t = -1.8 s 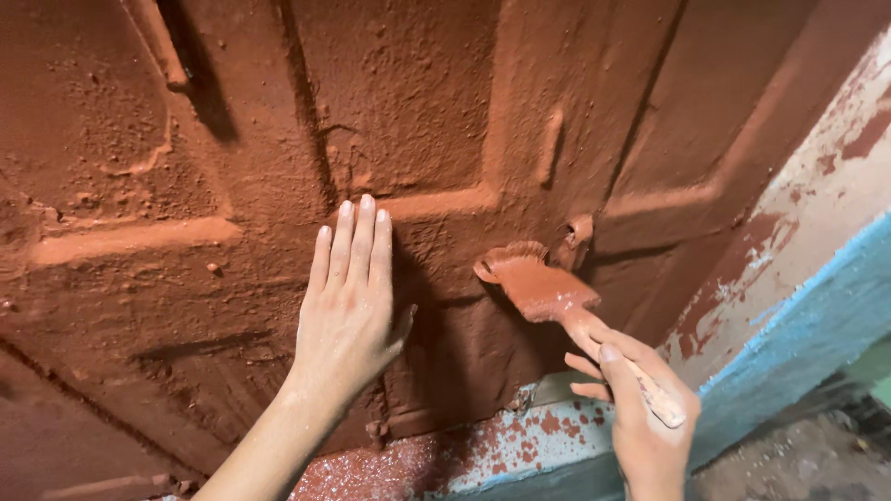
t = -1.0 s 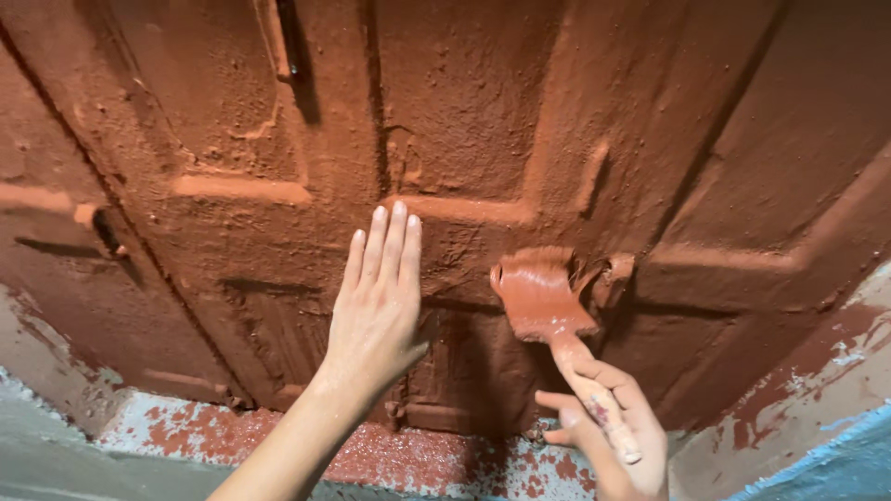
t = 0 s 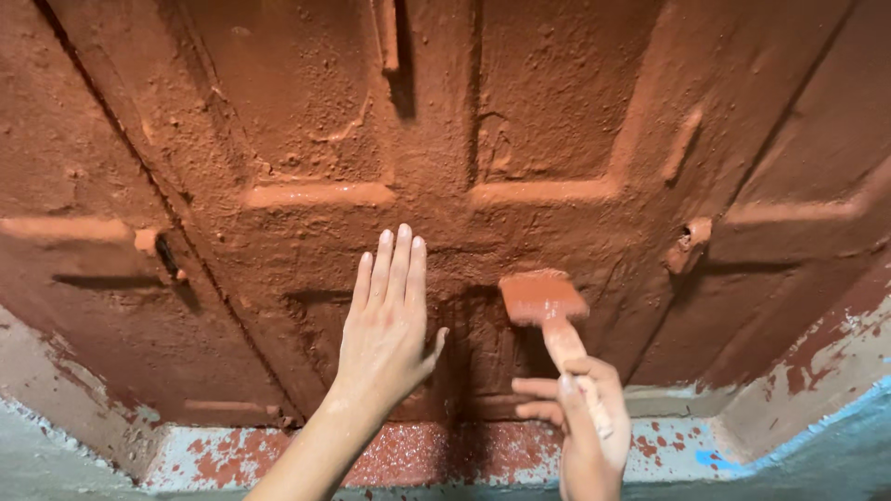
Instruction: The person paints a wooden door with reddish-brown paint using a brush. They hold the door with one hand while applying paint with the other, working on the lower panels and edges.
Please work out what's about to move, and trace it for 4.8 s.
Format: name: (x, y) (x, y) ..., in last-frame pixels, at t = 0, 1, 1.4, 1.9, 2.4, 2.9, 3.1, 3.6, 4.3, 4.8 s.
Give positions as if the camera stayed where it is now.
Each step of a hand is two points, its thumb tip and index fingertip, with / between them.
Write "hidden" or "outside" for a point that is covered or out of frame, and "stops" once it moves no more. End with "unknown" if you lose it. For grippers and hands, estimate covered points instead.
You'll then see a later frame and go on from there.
paintbrush with wooden handle: (558, 331) (523, 314) (505, 335) (445, 341) (437, 378) (551, 274) (565, 300) (770, 242) (819, 193) (811, 201)
left hand: (441, 329)/(412, 240) (435, 332)/(400, 244) (409, 336)/(378, 249) (377, 340)/(348, 254) (370, 344)/(342, 261) (373, 331)/(359, 244) (397, 330)/(384, 236) (473, 300)/(477, 201) (564, 276)/(572, 178) (522, 280)/(534, 184)
right hand: (568, 377)/(564, 360) (543, 374)/(537, 347) (517, 406)/(512, 381) (458, 399)/(453, 375) (453, 426)/(449, 405) (585, 349)/(581, 316) (611, 361)/(597, 337) (825, 312)/(828, 287) (849, 238)/(852, 209) (826, 247)/(821, 213)

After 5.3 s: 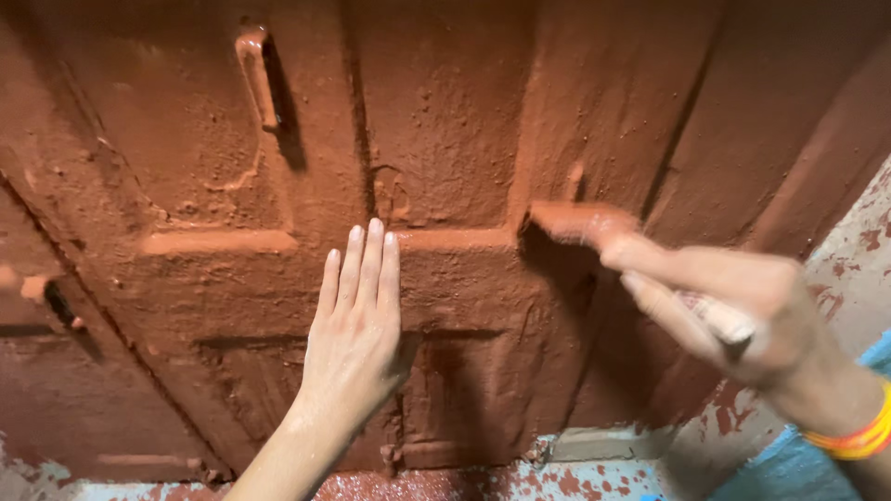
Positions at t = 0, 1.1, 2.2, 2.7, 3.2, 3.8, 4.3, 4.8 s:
paintbrush with wooden handle: (618, 239) (698, 223) (852, 166) outside outside (847, 241) (751, 134) (571, 289)
left hand: (380, 332)/(384, 232) (440, 308)/(439, 189) (591, 256)/(594, 137) (642, 236)/(645, 114) (657, 240)/(675, 124) (605, 259)/(603, 144) (503, 264)/(494, 145) (382, 296)/(363, 180)
right hand: (628, 281)/(605, 246) (712, 266)/(700, 234) (863, 192)/(833, 175) outside/(885, 156) outside (864, 285)/(852, 253) (778, 172)/(770, 152) (586, 330)/(574, 301)

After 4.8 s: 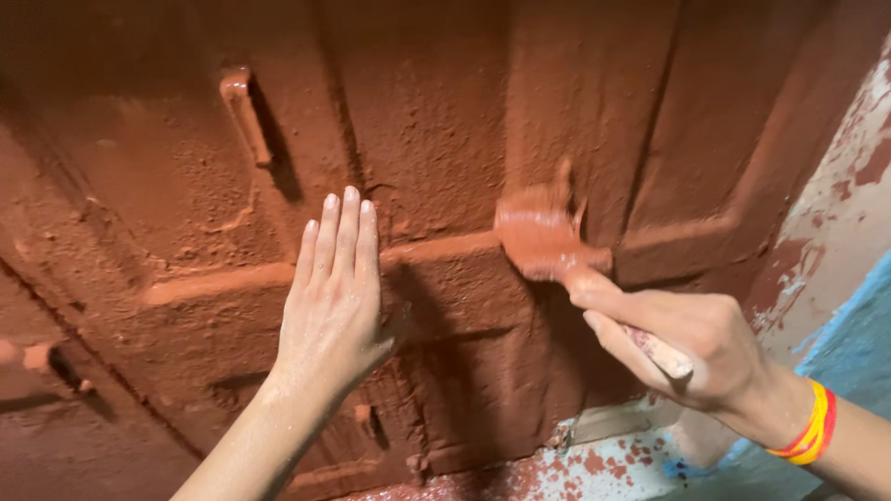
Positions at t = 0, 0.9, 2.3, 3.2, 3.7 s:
paintbrush with wooden handle: (582, 280) (432, 295) (164, 274) (42, 302) outside
left hand: (395, 313)/(362, 203) (312, 341)/(239, 252) (141, 380)/(62, 275) (81, 384)/outside (31, 434)/outside
right hand: (602, 317)/(587, 291) (454, 328)/(435, 304) (193, 315)/(155, 284) (65, 341)/(38, 313) outside

